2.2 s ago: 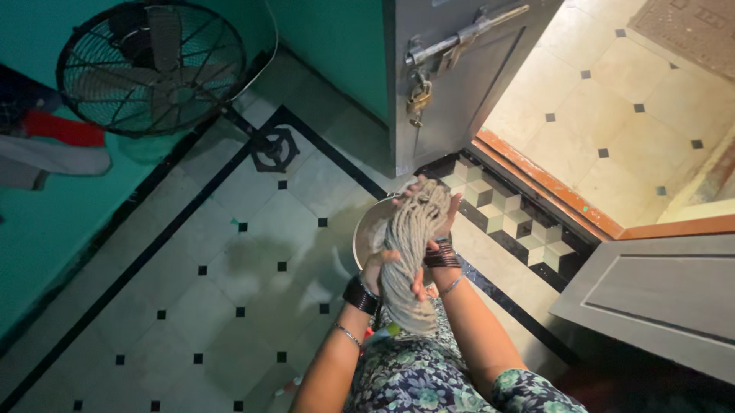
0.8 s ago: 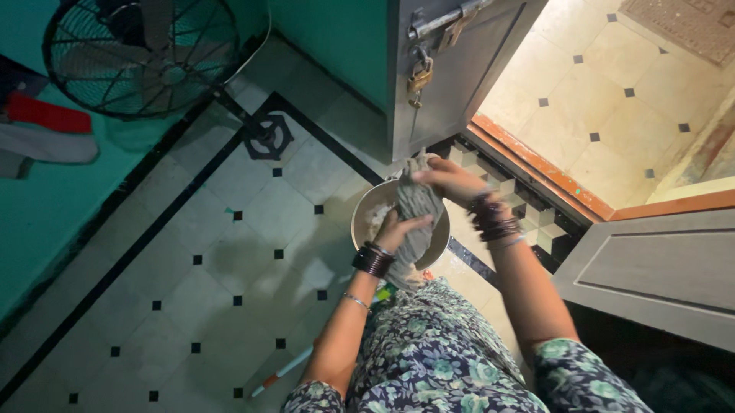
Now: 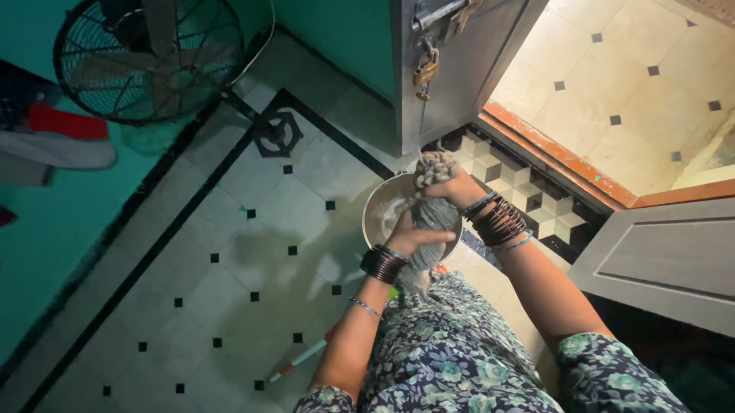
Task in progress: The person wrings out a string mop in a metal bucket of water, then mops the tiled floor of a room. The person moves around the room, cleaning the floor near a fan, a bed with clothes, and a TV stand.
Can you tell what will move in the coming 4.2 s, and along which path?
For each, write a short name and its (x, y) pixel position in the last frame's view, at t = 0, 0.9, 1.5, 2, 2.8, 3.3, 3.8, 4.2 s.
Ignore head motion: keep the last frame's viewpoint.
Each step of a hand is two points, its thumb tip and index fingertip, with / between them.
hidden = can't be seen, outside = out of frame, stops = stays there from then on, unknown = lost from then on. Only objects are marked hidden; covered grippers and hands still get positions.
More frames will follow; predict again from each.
string mop with red and white handle: (427, 235) (421, 219) (411, 231) (420, 225) (426, 227) (392, 256) (394, 250) (417, 233)
left hand: (446, 238)/(444, 218) (441, 193)/(412, 175) (424, 203)/(422, 200) (409, 213)/(438, 221) (451, 219)/(445, 216) (426, 184)/(416, 176) (438, 185)/(411, 160) (424, 195)/(428, 185)
right hand: (424, 195)/(423, 173) (413, 168)/(421, 160) (446, 154)/(437, 152) (475, 160)/(396, 132) (413, 178)/(416, 174) (423, 153)/(429, 148) (413, 153)/(421, 152) (412, 196)/(403, 158)

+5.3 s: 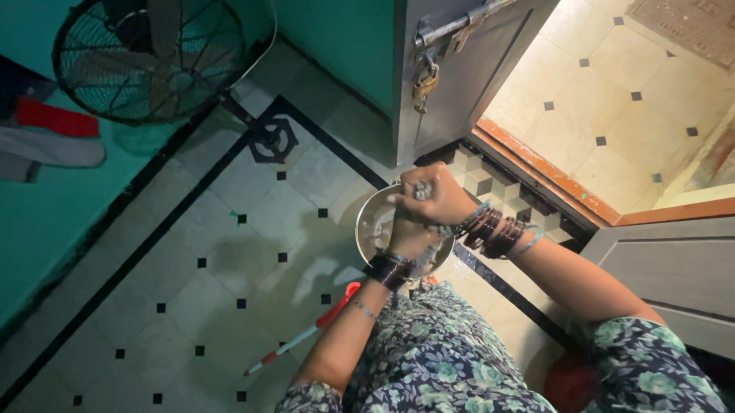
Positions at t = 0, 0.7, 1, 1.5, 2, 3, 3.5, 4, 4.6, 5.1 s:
string mop with red and white handle: (408, 252) (372, 271) (373, 272) (396, 243) (404, 221) (446, 218) (456, 203) (460, 177) (413, 206) (418, 180)
left hand: (448, 229)/(429, 196) (430, 188)/(413, 172) (432, 187)/(414, 173) (441, 187)/(413, 163) (453, 182)/(432, 160) (479, 169)/(476, 173) (452, 186)/(467, 163) (481, 213)/(473, 192) (465, 168)/(443, 174) (465, 160)/(449, 146)
right hand: (394, 200)/(419, 201) (396, 162)/(412, 179) (424, 151)/(425, 177) (417, 156)/(418, 148) (441, 188)/(446, 161) (455, 222)/(435, 188) (472, 232)/(445, 205) (448, 196)/(447, 148) (425, 161)/(446, 143) (444, 196)/(485, 148)

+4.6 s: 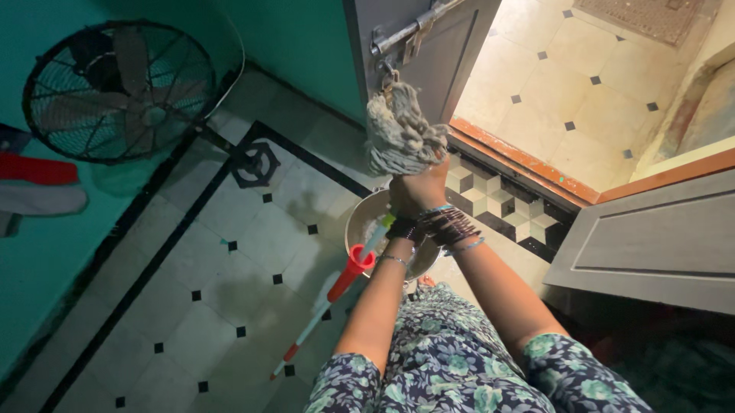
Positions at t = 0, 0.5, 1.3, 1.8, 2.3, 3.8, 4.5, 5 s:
string mop with red and white handle: (390, 206) (389, 180) (410, 194) (411, 186) (411, 191) (425, 175) (423, 205) (421, 194)
left hand: (434, 164)/(415, 173) (432, 157)/(415, 145) (438, 177)/(442, 174) (417, 164)/(432, 133) (413, 214)/(422, 200) (446, 185)/(424, 158) (398, 192)/(408, 182) (440, 222)/(437, 202)
right hand: (395, 162)/(412, 143) (413, 191)/(444, 140) (413, 204)/(404, 187) (422, 213)/(400, 199) (417, 186)/(405, 170) (420, 160)/(421, 130) (445, 165)/(431, 153) (413, 170)/(398, 164)

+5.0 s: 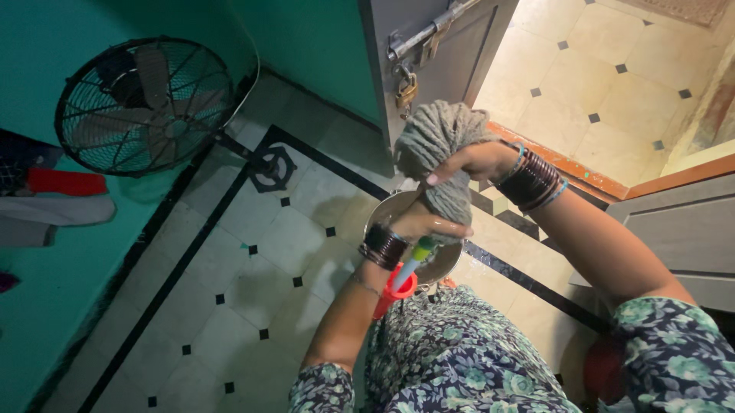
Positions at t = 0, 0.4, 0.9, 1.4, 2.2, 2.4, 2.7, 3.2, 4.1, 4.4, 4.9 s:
string mop with red and white handle: (442, 204) (444, 179) (453, 180) (439, 178) (438, 199) (437, 204) (439, 207) (441, 172) (439, 181) (435, 183) (418, 200)
left hand: (463, 233)/(459, 211) (461, 192)/(445, 183) (446, 183)/(433, 174) (448, 189)/(429, 166) (424, 224)/(455, 203) (448, 249)/(466, 224) (466, 246)/(460, 233) (458, 188)/(443, 179) (422, 173)/(417, 167) (414, 176)/(411, 170) (404, 192)/(398, 175)
right hand: (434, 180)/(418, 173) (427, 161)/(422, 167) (426, 156)/(431, 146) (436, 146)/(432, 141) (445, 156)/(418, 142) (439, 171)/(402, 157) (426, 194)/(407, 179) (421, 166)/(414, 158) (424, 164)/(416, 165) (423, 153)/(416, 158) (418, 163)/(420, 161)

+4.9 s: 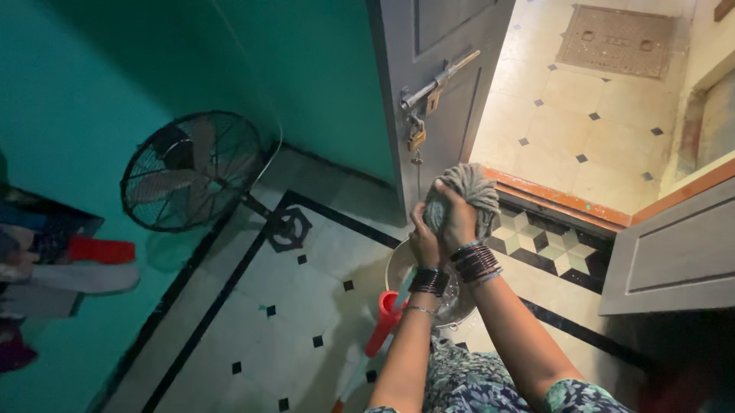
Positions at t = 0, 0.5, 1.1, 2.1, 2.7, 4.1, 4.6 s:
string mop with red and white handle: (442, 220) (457, 279) (481, 337) outside outside outside outside
left hand: (428, 218)/(421, 203) (449, 286)/(433, 293) (464, 338)/(463, 330) outside outside outside outside
right hand: (440, 184)/(441, 183) (541, 219)/(528, 224) (581, 289)/(545, 284) outside outside (67, 404)/(65, 388) outside

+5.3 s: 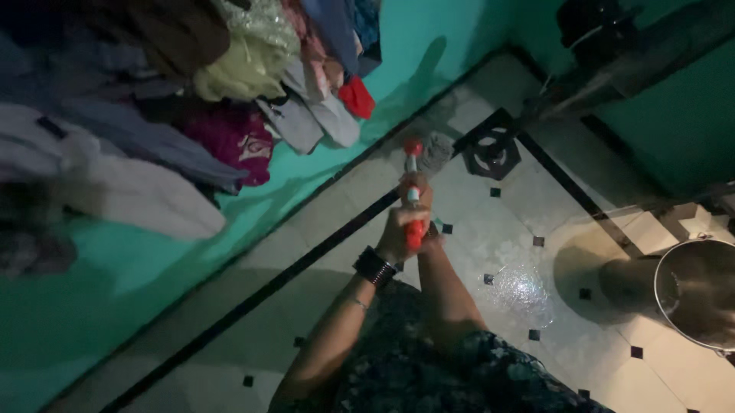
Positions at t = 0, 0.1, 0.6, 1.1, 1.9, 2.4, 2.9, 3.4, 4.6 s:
string mop with red and white handle: (413, 189) (412, 176) (360, 159) (279, 174) (428, 96) (489, 48) (430, 83) (393, 106) (463, 88)
left hand: (442, 238)/(420, 230) (439, 225)/(420, 223) (360, 185)/(347, 189) (245, 171)/(238, 176) (405, 117)/(400, 114) (481, 75)/(474, 74) (404, 101)/(399, 100) (380, 117)/(369, 115) (441, 108)/(437, 105)
right hand: (399, 202)/(405, 189) (399, 179)/(402, 174) (372, 162)/(369, 156) (297, 191)/(298, 180) (425, 108)/(430, 100) (489, 56)/(489, 52) (407, 103)/(421, 104) (390, 116)/(393, 116) (451, 115)/(456, 103)

